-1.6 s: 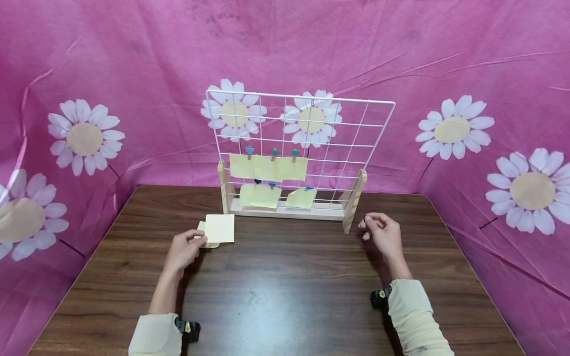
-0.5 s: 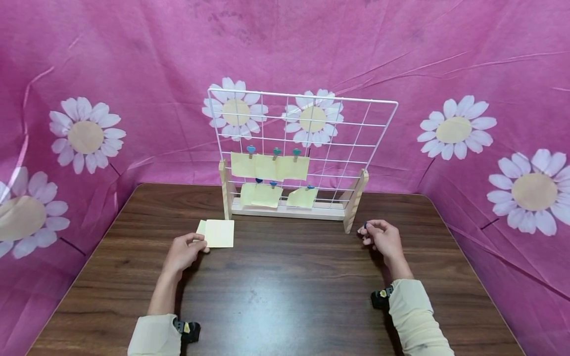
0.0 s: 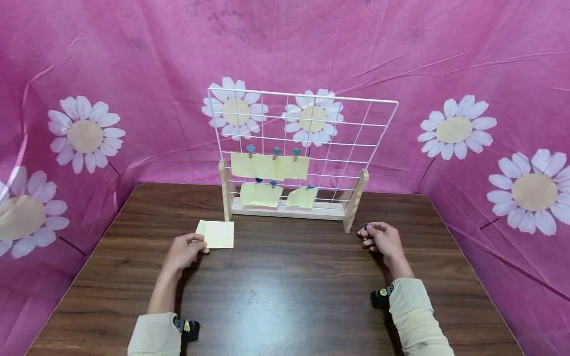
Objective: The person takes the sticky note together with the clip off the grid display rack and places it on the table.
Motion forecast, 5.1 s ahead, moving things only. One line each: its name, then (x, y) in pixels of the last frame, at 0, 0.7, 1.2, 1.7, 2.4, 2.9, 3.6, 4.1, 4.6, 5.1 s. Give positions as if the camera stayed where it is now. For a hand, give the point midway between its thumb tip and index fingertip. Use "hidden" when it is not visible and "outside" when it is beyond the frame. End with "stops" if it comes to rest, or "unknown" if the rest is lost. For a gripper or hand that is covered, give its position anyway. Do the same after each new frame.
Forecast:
left hand: (208, 244) (209, 243) (210, 244) (210, 245) (211, 243) (209, 239) (213, 233) (220, 229) (226, 225) (235, 220)
right hand: (375, 227) (374, 229) (373, 228) (374, 228) (374, 226) (367, 222) (362, 219) (355, 213) (348, 206) (343, 204)

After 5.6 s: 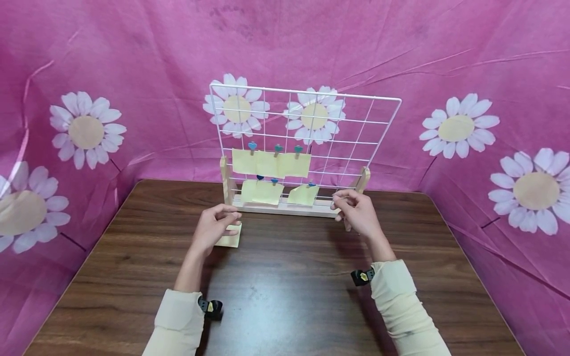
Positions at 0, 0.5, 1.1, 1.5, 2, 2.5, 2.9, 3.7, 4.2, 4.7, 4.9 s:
left hand: (241, 214) (246, 210) (250, 205) (254, 203) (260, 199) (265, 194) (270, 189) (276, 182) (281, 177) (283, 172) (284, 171)
right hand: (340, 198) (336, 195) (329, 189) (327, 186) (324, 181) (322, 175) (320, 171) (314, 159) (312, 152) (307, 147) (304, 146)

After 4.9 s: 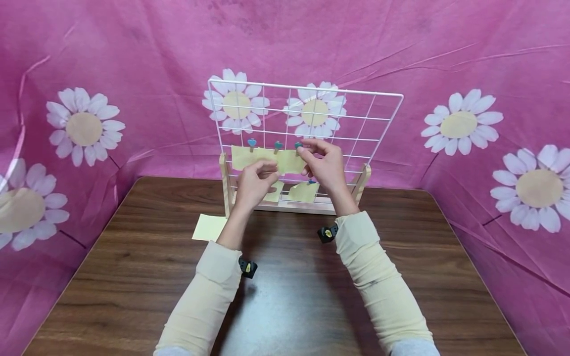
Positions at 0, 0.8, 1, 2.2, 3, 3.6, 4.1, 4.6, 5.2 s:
yellow sticky note: (295, 162) (295, 162) (291, 162) (291, 164) (293, 170) (291, 174) (288, 178) (286, 182) (282, 187)
wooden clip with teal heart: (298, 146) (299, 146) (299, 146) hidden (301, 149) (305, 158) (310, 165) (315, 172) hidden
left hand: (284, 168) (286, 163) (287, 161) (288, 158) (284, 163) (282, 167) (279, 171) (277, 175) (271, 181)
right hand: (304, 144) (300, 141) (301, 141) (300, 140) (308, 139) (312, 147) (318, 155) (322, 162) (331, 177)

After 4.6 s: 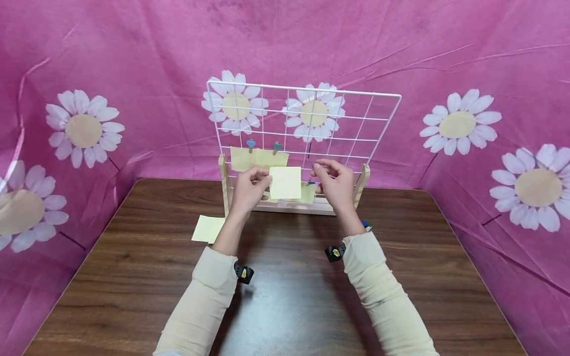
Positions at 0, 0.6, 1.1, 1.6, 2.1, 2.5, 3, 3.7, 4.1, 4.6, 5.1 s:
yellow sticky note: (285, 182) (280, 188) (276, 191) (270, 197) (263, 203) (259, 207) (256, 209) (254, 212) (253, 214) (249, 218) (248, 222)
wooden clip with teal heart: (313, 172) hidden hidden hidden hidden hidden hidden hidden hidden hidden (359, 227)
left hand: (276, 176) (270, 182) (266, 185) (260, 190) (253, 196) (250, 200) (247, 203) (245, 205) (244, 207) (240, 212) (238, 216)
right hand: (320, 163) (330, 177) (335, 185) (341, 192) (348, 196) (352, 200) (357, 205) (363, 211) (365, 213) (369, 218) (372, 220)

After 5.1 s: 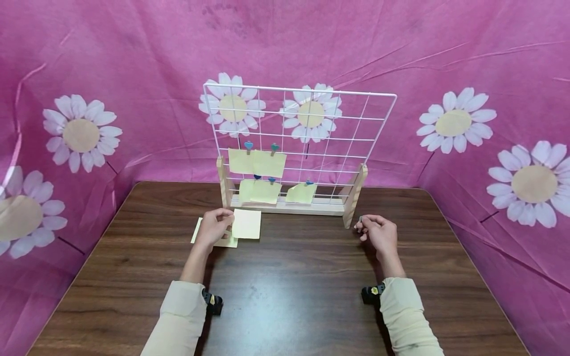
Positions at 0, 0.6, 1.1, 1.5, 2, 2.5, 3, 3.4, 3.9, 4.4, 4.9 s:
left hand: (237, 218) (238, 220) (238, 220) (238, 220) (237, 220) (237, 222) (237, 221) (238, 218) (240, 214) (242, 212) (245, 207)
right hand: (370, 219) (368, 222) (366, 224) (365, 225) (365, 225) (367, 225) (366, 224) (363, 225) (358, 223) (348, 218) (340, 212)

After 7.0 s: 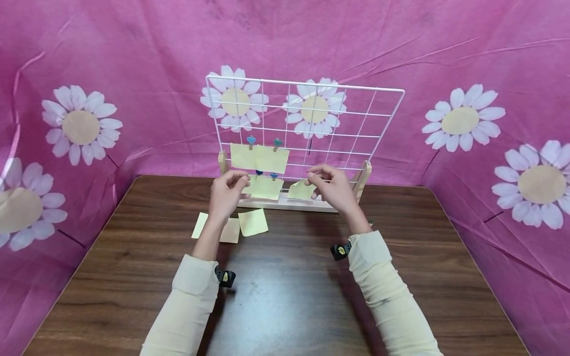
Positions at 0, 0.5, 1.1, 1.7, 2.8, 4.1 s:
left hand: (252, 177) (254, 172) (256, 166) (258, 162) (261, 160) (263, 160)
right hand: (313, 172) (310, 169) (301, 156) (290, 145) (278, 139) (278, 140)

